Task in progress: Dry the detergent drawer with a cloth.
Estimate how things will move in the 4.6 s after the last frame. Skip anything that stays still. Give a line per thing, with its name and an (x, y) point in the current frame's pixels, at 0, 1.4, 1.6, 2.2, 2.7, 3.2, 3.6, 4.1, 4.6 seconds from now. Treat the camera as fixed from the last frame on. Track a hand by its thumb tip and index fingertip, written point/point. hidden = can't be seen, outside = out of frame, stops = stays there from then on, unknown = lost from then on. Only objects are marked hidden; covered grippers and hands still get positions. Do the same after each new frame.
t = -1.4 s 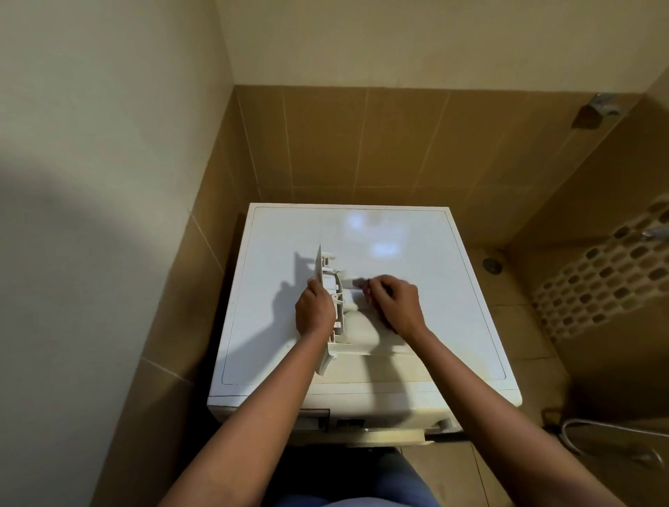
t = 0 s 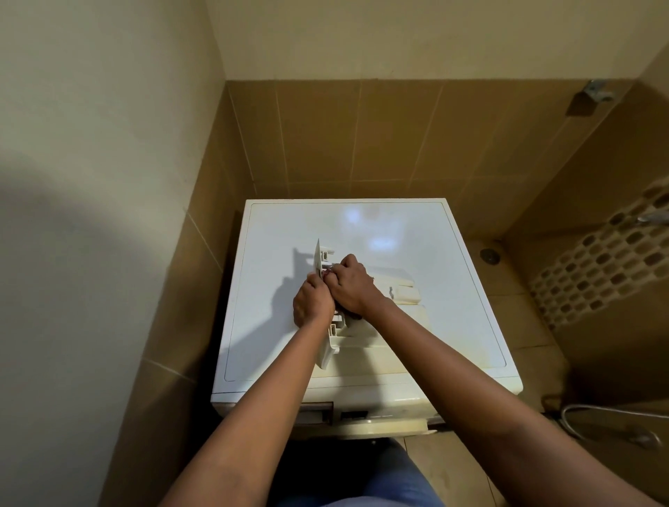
dark red checkered cloth: (343, 298) (351, 311) (350, 311) (351, 314) (373, 297) (340, 264) (340, 262) (362, 259) (371, 279)
left hand: (308, 276)/(318, 288) (307, 277)/(318, 290) (307, 280)/(318, 291) (308, 282)/(317, 292) (306, 286)/(317, 293) (307, 282)/(316, 289) (307, 285)/(312, 288) (312, 267)/(321, 287) (320, 262)/(327, 293)
right hand: (329, 273)/(327, 280) (338, 309)/(340, 315) (334, 311)/(339, 315) (333, 322)/(335, 312) (371, 276)/(362, 281) (337, 277)/(339, 258) (343, 276)/(340, 260) (363, 272)/(366, 253) (373, 295)/(371, 274)

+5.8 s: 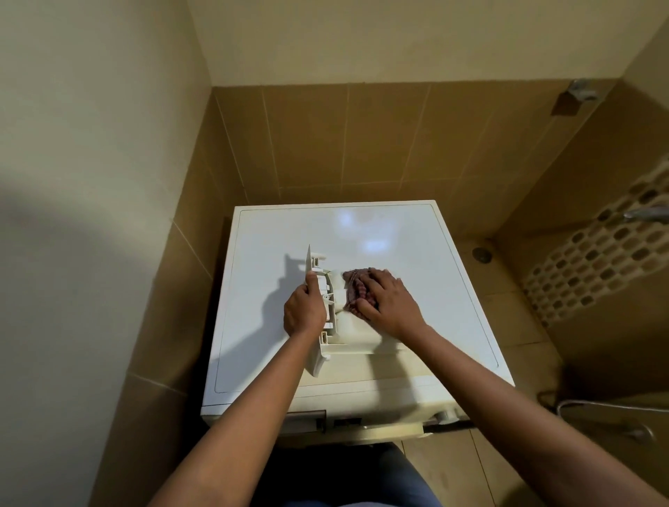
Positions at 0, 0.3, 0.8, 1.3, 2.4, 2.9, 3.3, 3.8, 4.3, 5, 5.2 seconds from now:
white plastic detergent drawer: (349, 314) (348, 313) (348, 312) (351, 311) (354, 314) (355, 315) (352, 313) (356, 307) (347, 306) (352, 299) (352, 299)
dark red checkered cloth: (361, 291) (357, 279) (369, 273) (355, 306) (360, 330) (419, 343) (418, 347) (436, 310) (420, 283) (324, 289) (327, 289)
left hand: (308, 271)/(317, 299) (308, 272)/(316, 298) (307, 272)/(315, 300) (307, 272)/(316, 297) (309, 272)/(318, 302) (308, 295)/(308, 306) (330, 341)/(311, 309) (314, 277)/(311, 272) (311, 259)/(316, 286) (310, 259)/(322, 281) (310, 259)/(318, 281)
right hand: (361, 299)/(362, 277) (358, 274)/(359, 272) (376, 269)/(376, 274) (344, 328)/(353, 323) (362, 358)/(356, 337) (419, 342)/(431, 333) (414, 333)/(414, 335) (422, 289)/(423, 298) (420, 261)/(421, 270) (324, 303)/(325, 291) (327, 300)/(329, 289)

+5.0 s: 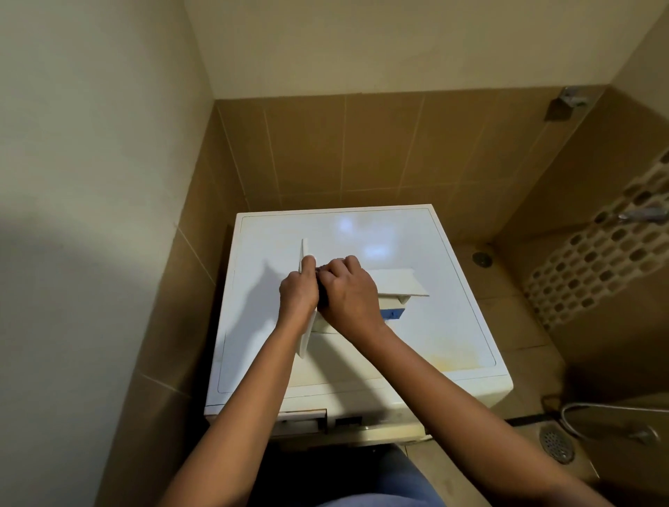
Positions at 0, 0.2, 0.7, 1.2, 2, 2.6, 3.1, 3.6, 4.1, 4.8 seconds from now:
white plastic detergent drawer: (350, 298) (350, 298) (346, 300) (350, 300) (348, 303) (343, 289) (309, 257) (327, 271) (331, 273) (309, 278)
dark red checkered cloth: (323, 287) (326, 288) (340, 282) (419, 285) (346, 282) (339, 275) (363, 305) (393, 324) (354, 268) (291, 257)
left hand: (309, 259)/(320, 281) (309, 260)/(317, 281) (307, 258)/(311, 277) (304, 263)/(308, 276) (289, 313)/(299, 343) (314, 286)/(322, 285) (297, 248)/(315, 253) (309, 248)/(313, 263) (309, 235)/(323, 263) (275, 245)/(301, 265)
right hand: (322, 302)/(324, 290) (326, 299)/(327, 288) (358, 301)/(353, 288) (439, 305)/(431, 286) (331, 244)/(339, 269) (319, 268)/(336, 255) (347, 287)/(357, 275) (385, 303)/(380, 310) (357, 282)/(345, 272) (293, 267)/(282, 249)

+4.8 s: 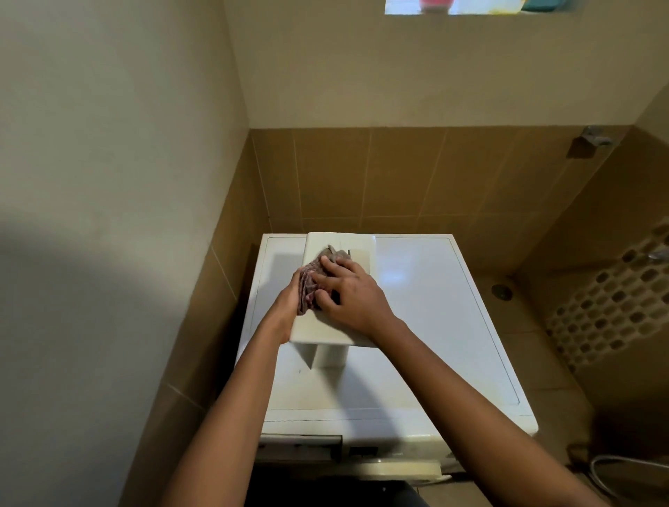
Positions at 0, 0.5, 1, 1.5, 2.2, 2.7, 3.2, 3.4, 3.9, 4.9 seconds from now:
white plastic detergent drawer: (332, 300) (340, 303) (336, 305) (336, 305) (343, 302) (350, 297) (362, 287) (360, 290) (363, 310) (344, 298)
dark red checkered cloth: (318, 279) (327, 286) (318, 268) (321, 279) (361, 263) (385, 310) (357, 316) (344, 298) (354, 250) (386, 353)
left hand: (303, 267)/(326, 288) (308, 273)/(338, 295) (310, 275)/(334, 293) (298, 268)/(332, 284) (318, 270)/(333, 291) (327, 265)/(340, 282) (331, 259)/(352, 284) (318, 256)/(360, 281) (370, 274)/(356, 292) (354, 330)/(346, 316)
right hand: (319, 289)/(310, 271) (329, 293)/(324, 272) (320, 284)/(316, 265) (320, 287)/(313, 266) (364, 260)/(377, 242) (396, 311)/(407, 292) (337, 353)/(355, 321) (340, 299)/(333, 273) (357, 238)/(355, 225) (399, 327)/(397, 326)

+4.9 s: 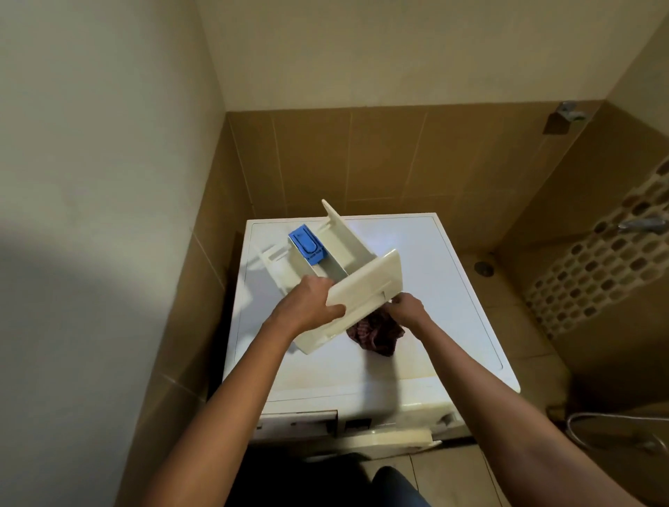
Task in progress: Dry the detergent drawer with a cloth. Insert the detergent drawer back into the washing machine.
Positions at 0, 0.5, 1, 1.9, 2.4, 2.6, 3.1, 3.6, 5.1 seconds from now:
white plastic detergent drawer: (332, 277) (344, 318) (355, 454) outside outside outside outside (273, 504) (279, 454)
left hand: (344, 308)/(336, 295) (346, 360)/(343, 340) outside/(320, 429) outside outside outside outside outside (284, 437)/(280, 454)
right hand: (387, 304)/(386, 303) (405, 335)/(396, 300) (418, 487)/(416, 450) outside (374, 415)/(350, 378) (372, 411)/(347, 381) (370, 404)/(350, 376) (369, 405)/(351, 378) (362, 421)/(351, 378)

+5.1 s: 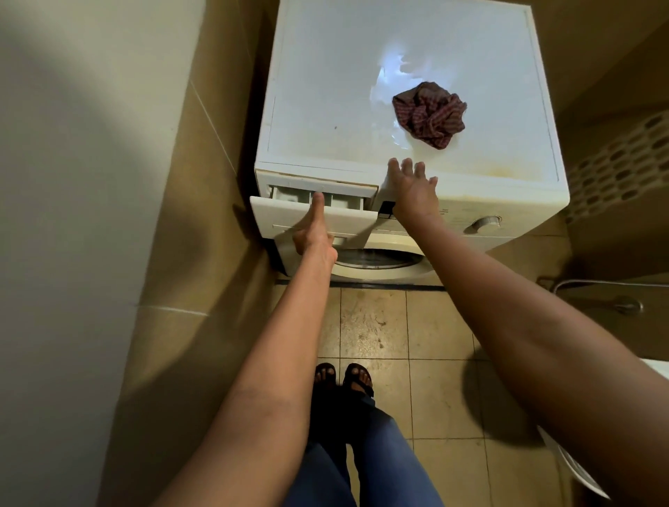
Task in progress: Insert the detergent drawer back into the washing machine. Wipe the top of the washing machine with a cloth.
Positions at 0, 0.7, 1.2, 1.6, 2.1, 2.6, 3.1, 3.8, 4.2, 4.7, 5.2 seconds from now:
white plastic detergent drawer: (316, 212) (318, 195) (316, 198) (315, 196) (316, 197) (314, 222) (313, 241) (313, 237) (314, 211) (317, 197) (316, 198)
left hand: (325, 194)/(315, 216) (320, 162)/(323, 191) (318, 163)/(319, 194) (333, 167)/(327, 179) (332, 175)/(326, 183) (328, 220)/(317, 230) (323, 259)/(313, 261) (323, 253)/(311, 254) (323, 201)/(315, 209) (333, 162)/(315, 183) (326, 172)/(318, 194)

